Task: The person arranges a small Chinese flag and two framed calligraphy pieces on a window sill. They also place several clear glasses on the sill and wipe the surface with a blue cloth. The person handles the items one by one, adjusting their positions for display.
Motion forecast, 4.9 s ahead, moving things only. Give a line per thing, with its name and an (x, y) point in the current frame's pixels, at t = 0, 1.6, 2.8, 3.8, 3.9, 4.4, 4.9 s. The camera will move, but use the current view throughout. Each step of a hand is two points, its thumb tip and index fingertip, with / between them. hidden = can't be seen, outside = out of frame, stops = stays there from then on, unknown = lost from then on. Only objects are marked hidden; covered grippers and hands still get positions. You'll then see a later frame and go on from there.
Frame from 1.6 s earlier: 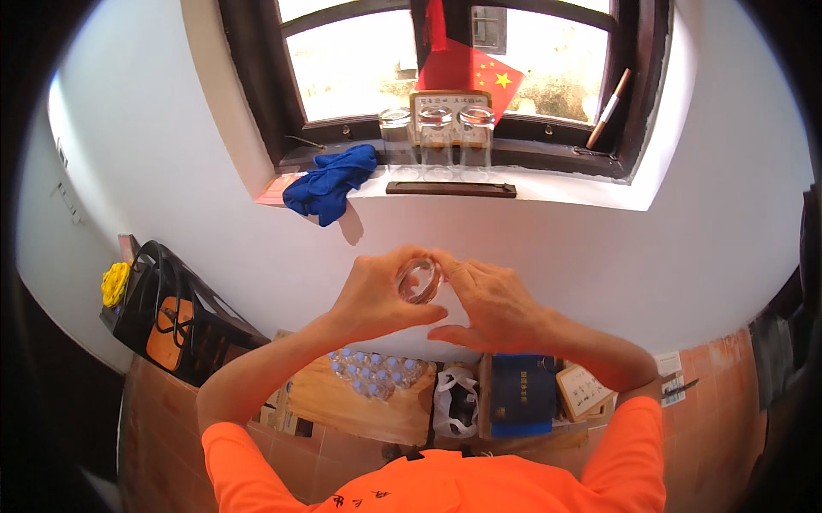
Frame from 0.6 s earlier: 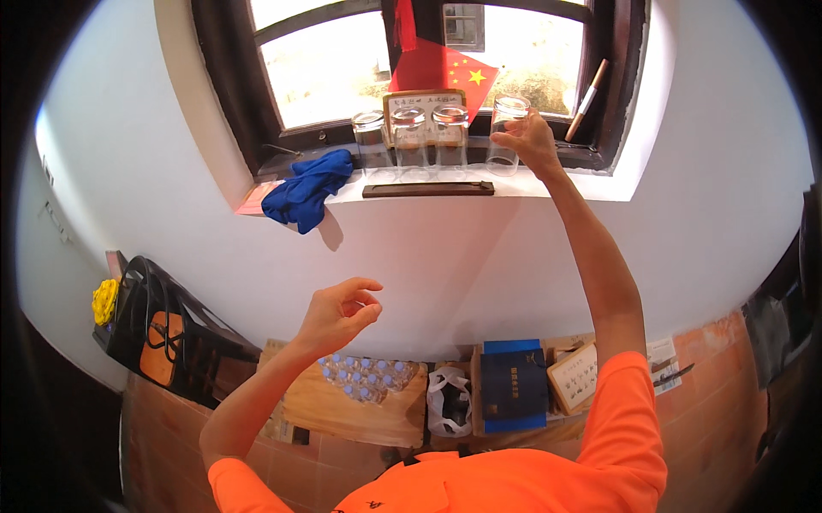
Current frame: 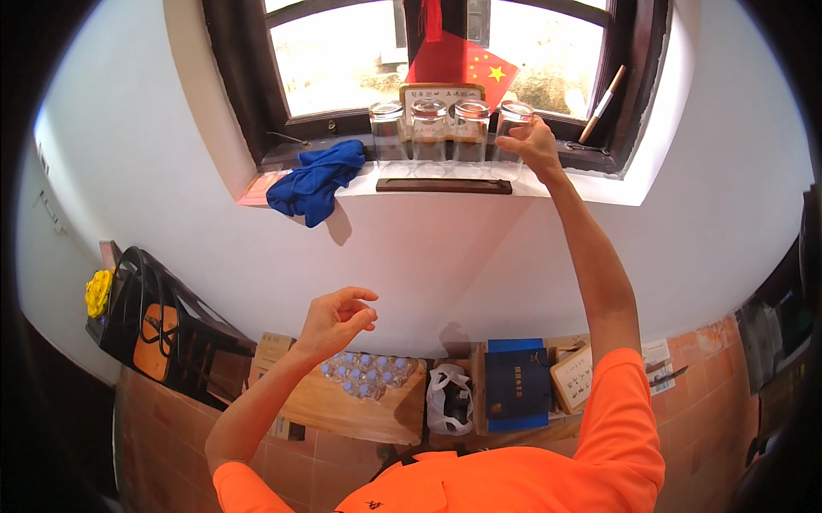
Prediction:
blue cloth: (315, 182) (315, 182) (315, 182) (321, 175) (297, 157) (286, 302) (427, 405)
left hand: (371, 313)/(375, 300) (380, 334)/(385, 326) (418, 419)/(416, 411) (326, 168)/(320, 145) (296, 153)/(283, 133) (275, 304)/(273, 292) (424, 409)/(424, 396)
right hand: (497, 141)/(516, 123) (517, 149)/(538, 123) (526, 441)/(522, 443) (497, 459)/(495, 457) (496, 455)/(493, 453) (470, 429)/(465, 427) (467, 434)/(478, 410)

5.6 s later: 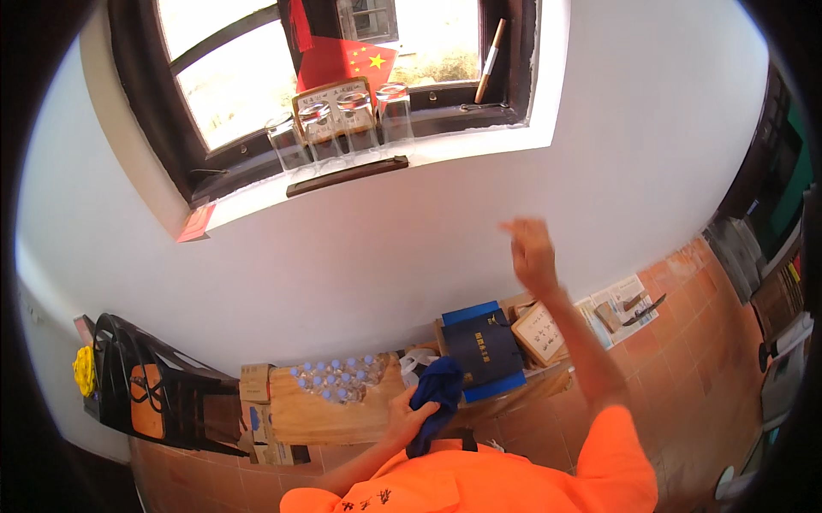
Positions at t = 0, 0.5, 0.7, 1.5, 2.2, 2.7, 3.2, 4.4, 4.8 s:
blue cloth: (437, 398) (401, 408) (403, 406) (425, 408) (473, 429) (473, 428) (497, 420) (488, 431) (349, 419)
wood-framed calligraphy with small dense characters: (542, 330) (542, 330) (542, 330) (542, 330) (542, 330) (538, 328) (528, 337) (458, 341) (300, 321)
left hand: (436, 403)/(432, 389) (400, 413)/(397, 400) (399, 411)/(396, 398) (426, 407)/(423, 396) (467, 423)/(468, 414) (470, 427)/(467, 415) (499, 418)/(491, 407) (468, 399)/(444, 391) (306, 391)/(301, 372)
right hand: (516, 243)/(504, 230) (482, 161)/(471, 149) (506, 157)/(500, 145) (577, 373)/(567, 378) (499, 430)/(501, 418) (572, 308)/(578, 305) (557, 319)/(562, 320) (492, 297)/(480, 279) (320, 323)/(317, 291)

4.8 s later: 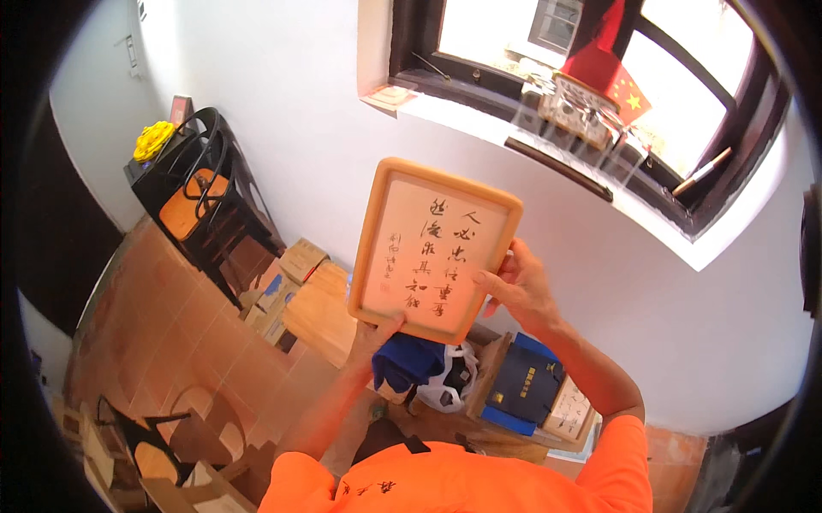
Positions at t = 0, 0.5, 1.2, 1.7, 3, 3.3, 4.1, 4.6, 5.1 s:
blue cloth: (408, 362) (370, 283) (348, 298) (355, 296) (361, 308) (369, 316) (430, 403) (463, 446) (466, 450)
wood-framed calligraphy with small dense characters: (434, 250) (447, 51) (470, 68) (477, 74) (473, 71) stops
wood-framed calligraphy with large characters: (570, 410) (570, 410) (570, 410) (570, 410) (570, 410) (570, 410) (570, 410) (551, 404) (552, 402)
left hand: (401, 313)/(398, 292) (368, 256)/(380, 263) (345, 272)/(357, 281) (352, 272)/(363, 281) (357, 282)/(369, 291) (367, 291)/(377, 299) (433, 384)/(437, 384) (465, 429)/(467, 427) (467, 437)/(468, 433)
right hand: (479, 269)/(486, 239) (476, 49)/(486, 49) (497, 66)/(498, 63) (510, 71)/(513, 70) (499, 63)/(523, 65) (482, 49)/(496, 25) (608, 384)/(606, 380) (574, 413)/(575, 418) (570, 412)/(572, 410)

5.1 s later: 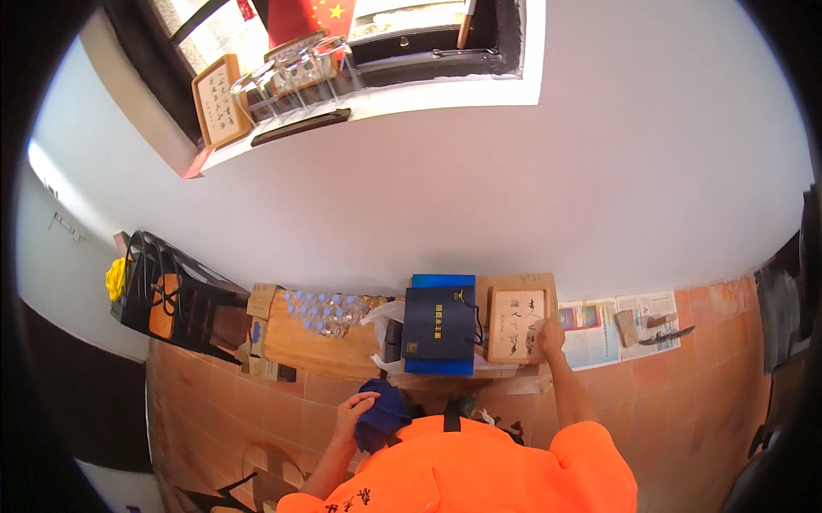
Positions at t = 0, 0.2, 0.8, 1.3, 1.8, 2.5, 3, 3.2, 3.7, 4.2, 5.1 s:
blue cloth: (380, 413) (380, 413) (385, 403) (365, 411) (360, 415) (361, 411) (363, 408) (364, 409) (369, 411) (372, 417) (300, 435)
wood-framed calligraphy with large characters: (518, 326) (522, 324) (573, 175) (446, 28) (432, 38) (426, 37) (428, 37) (426, 38) (417, 36) stops
left hand: (373, 400)/(377, 395) (372, 399)/(377, 395) (380, 390)/(385, 385) (353, 400)/(357, 394) (346, 405)/(349, 398) (347, 401)/(350, 394) (350, 398)/(353, 392) (352, 399)/(356, 393) (357, 400)/(360, 394) (365, 406)/(369, 400) (293, 426)/(298, 422)
right hand: (543, 329)/(546, 325) (546, 321)/(549, 319) (624, 195)/(619, 184) (490, 26)/(493, 18) (470, 34)/(473, 27) (467, 30)/(471, 24) (466, 37)/(478, 31) (466, 37)/(479, 31) (486, 40)/(498, 21) (500, 284)/(494, 274) (359, 431)/(361, 426)

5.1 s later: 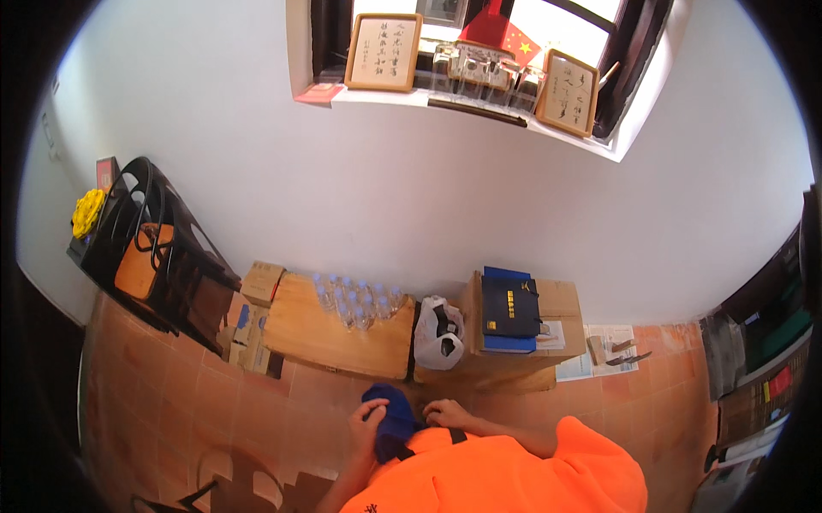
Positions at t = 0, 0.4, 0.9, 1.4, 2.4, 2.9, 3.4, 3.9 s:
blue cloth: (390, 419) (375, 426) (386, 417) (394, 391) (348, 358) (297, 300) (351, 357) (361, 290)
left hand: (383, 409)/(386, 404) (353, 410)/(355, 404) (370, 407)/(351, 400) (395, 397)/(377, 385) (335, 438)/(335, 433) (331, 442)/(331, 439) (335, 440)/(336, 438) (346, 331)/(338, 314)
right hand: (427, 416)/(424, 413) (417, 408)/(412, 408) (415, 398)/(400, 386) (392, 395)/(390, 379) (344, 366)/(348, 347) (286, 310)/(286, 293) (352, 366)/(341, 355) (370, 304)/(367, 285)

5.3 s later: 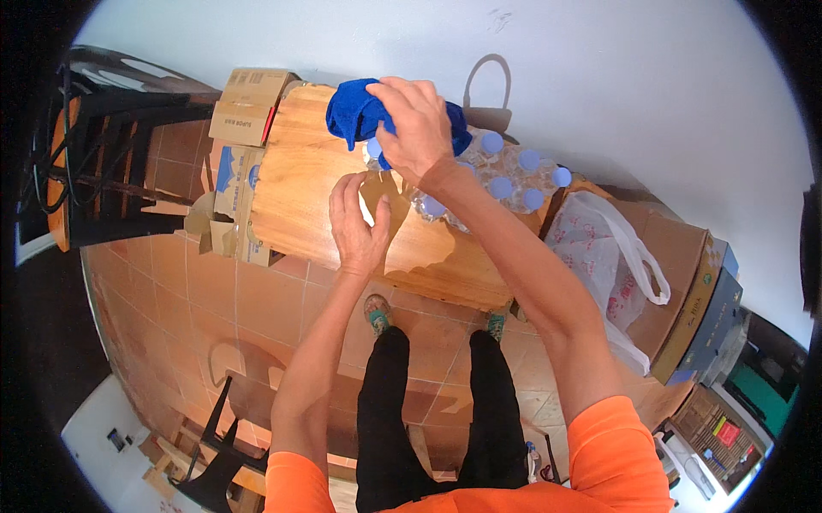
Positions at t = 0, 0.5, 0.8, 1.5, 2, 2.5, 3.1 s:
blue cloth: (383, 118) (540, 166) (521, 183) (502, 369) (568, 364) (550, 344) (525, 315)
left hand: (384, 199)/(363, 173) (455, 206)/(462, 168) (443, 199)/(448, 164) (491, 337)/(506, 321) (494, 401)/(496, 395) (439, 395)/(439, 388) (446, 388)/(453, 373)
right hand: (388, 128)/(375, 91) (555, 191)/(563, 163) (535, 214)/(547, 185) (515, 370)/(516, 355) (576, 370)/(578, 360) (560, 334)/(572, 328) (517, 321)/(540, 305)

